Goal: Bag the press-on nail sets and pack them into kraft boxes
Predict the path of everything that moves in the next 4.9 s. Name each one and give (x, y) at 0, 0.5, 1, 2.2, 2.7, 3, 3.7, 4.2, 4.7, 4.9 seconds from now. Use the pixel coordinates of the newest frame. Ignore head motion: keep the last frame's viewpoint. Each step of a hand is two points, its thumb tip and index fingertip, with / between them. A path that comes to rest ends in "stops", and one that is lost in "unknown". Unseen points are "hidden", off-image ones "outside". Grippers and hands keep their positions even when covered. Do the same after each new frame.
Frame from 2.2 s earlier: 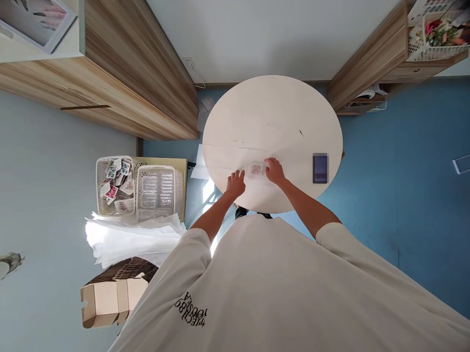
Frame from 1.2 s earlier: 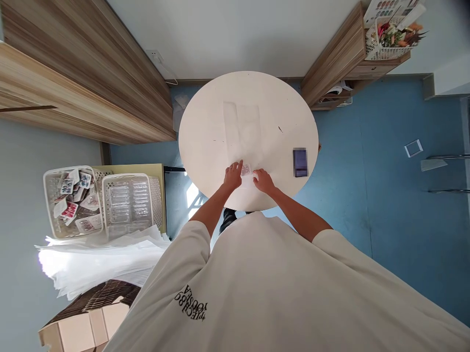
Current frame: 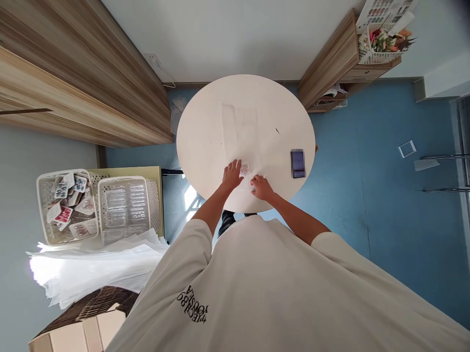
white foam wrap sheet: (241, 143) (242, 142) (238, 136) (235, 140) (244, 153) (245, 153) (246, 156) (246, 155) (245, 154) (241, 153)
left hand: (243, 177)/(241, 161) (242, 174)/(241, 160) (242, 178)/(248, 173) (240, 175)/(243, 167) (237, 184)/(238, 175) (239, 187)/(246, 176) (245, 191)/(252, 176) (250, 187)/(254, 174) (244, 186)/(249, 169) (239, 186)/(245, 169)
right hand: (254, 190)/(252, 186) (255, 185)/(252, 187) (252, 163)/(249, 162) (251, 171)/(245, 166) (251, 178)/(247, 175) (253, 177)/(253, 169) (261, 174)/(264, 179) (259, 179)/(264, 176) (257, 179)/(258, 174) (250, 180)/(249, 176)

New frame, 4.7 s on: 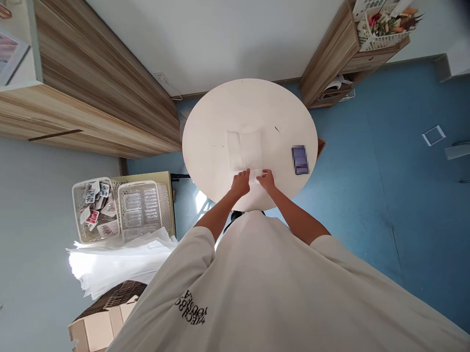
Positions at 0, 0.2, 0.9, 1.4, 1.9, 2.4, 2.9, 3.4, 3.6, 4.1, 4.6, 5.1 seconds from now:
white foam wrap sheet: (245, 154) (241, 154) (240, 156) (244, 154) (244, 154) (245, 153) (250, 154) (248, 154) (245, 154) (243, 158) (242, 159) (242, 166)
left hand: (246, 186)/(250, 169) (241, 186)/(246, 169) (238, 182)/(235, 182) (244, 182)/(247, 182) (248, 189)/(250, 184) (240, 196)/(251, 186) (242, 186)/(248, 175) (245, 180)/(245, 172) (244, 177)/(244, 171) (240, 179)/(242, 167) (241, 180)/(244, 168) (241, 180)/(242, 179)
right hand: (259, 178)/(260, 173) (252, 180)/(251, 176) (251, 184)/(246, 176) (250, 182)/(246, 175) (253, 180)/(251, 178) (254, 185)/(246, 175) (251, 185)/(244, 175) (252, 179)/(247, 176) (253, 174)/(249, 171) (251, 171)/(250, 165) (253, 180)/(248, 172) (251, 178)/(248, 176)

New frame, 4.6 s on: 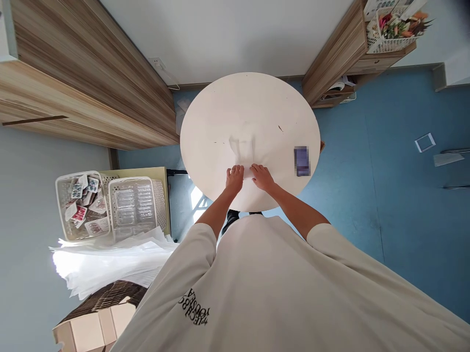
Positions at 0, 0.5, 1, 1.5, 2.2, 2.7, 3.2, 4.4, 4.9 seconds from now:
white foam wrap sheet: (244, 157) (243, 164) (242, 166) (242, 164) (218, 153) (204, 148) stops
left hand: (242, 180)/(245, 167) (242, 179)/(242, 178) (234, 180)/(232, 169) (241, 187)/(245, 174) (218, 179)/(220, 163) (207, 173)/(206, 156) (204, 179)/(205, 163) (145, 193)/(151, 185) (143, 194)/(150, 185)
right hand: (254, 179)/(249, 171) (252, 178)/(249, 175) (250, 172)/(254, 165) (253, 179)/(247, 173) (230, 173)/(224, 161) (215, 168)/(211, 155) (217, 169)/(214, 158) (187, 187)/(180, 184) (182, 187)/(177, 184)

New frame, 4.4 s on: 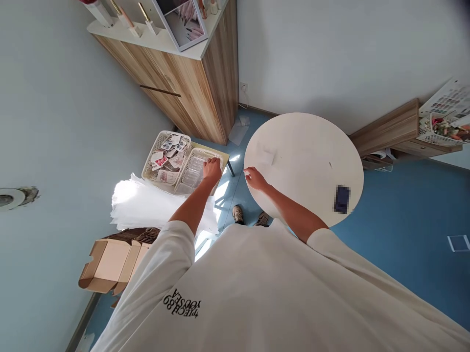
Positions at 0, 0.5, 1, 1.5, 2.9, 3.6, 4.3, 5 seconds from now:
left hand: (218, 167)/(222, 163) (213, 167)/(219, 163) (203, 167)/(200, 160) (210, 166)/(205, 157) (292, 199)/(294, 189) (295, 188)/(294, 185) (294, 185)/(291, 182) (288, 195)/(288, 186)
right hand: (247, 176)/(242, 172) (241, 175)/(237, 171) (238, 175)/(233, 173) (241, 178)/(236, 174) (305, 199)/(303, 196) (304, 191)/(299, 188) (305, 188)/(301, 191) (305, 187)/(303, 182)

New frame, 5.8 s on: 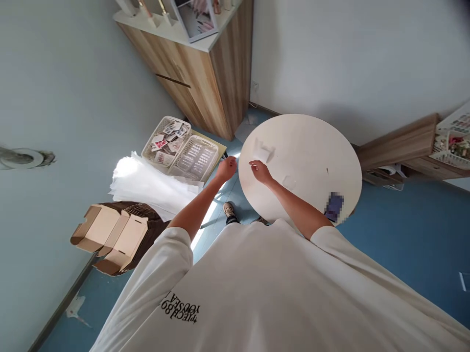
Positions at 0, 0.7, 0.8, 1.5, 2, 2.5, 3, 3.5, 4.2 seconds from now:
card of dark press-on nails: hidden hidden hidden (188, 141) (252, 155) (293, 181) (288, 194) (283, 194) (283, 194)
left hand: (235, 165)/(237, 159) (188, 151)/(187, 141) (188, 150)/(188, 141) (193, 152)/(194, 139) (241, 174)/(252, 163) (282, 185)/(288, 180) (282, 194)/(281, 192) (276, 197)/(277, 190) (282, 187)/(282, 179)
right hand: (253, 167)/(247, 164) (206, 159)/(202, 158) (204, 158)/(202, 157) (200, 143)/(202, 145) (257, 153)/(259, 153) (296, 181)/(297, 179) (293, 194)/(292, 191) (289, 196)/(287, 193) (292, 190)/(293, 186)

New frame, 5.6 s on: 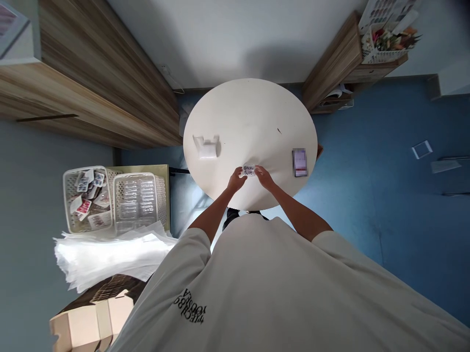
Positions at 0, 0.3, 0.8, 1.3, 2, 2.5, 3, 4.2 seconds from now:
white foam wrap sheet: hidden hidden hidden hidden hidden hidden (98, 274) (167, 215)
left hand: (246, 178)/(243, 168) (242, 181)/(244, 170) (241, 190)/(248, 178) (240, 189)/(246, 175) (218, 203)/(216, 188) (154, 253)/(149, 237) (142, 269)/(133, 251) (185, 224)/(177, 209)
right hand: (254, 169)/(253, 166) (254, 176)/(252, 171) (257, 187)/(251, 177) (256, 185)/(251, 177) (233, 189)/(225, 183) (168, 232)/(162, 229) (150, 252)/(151, 248) (207, 195)/(206, 193)

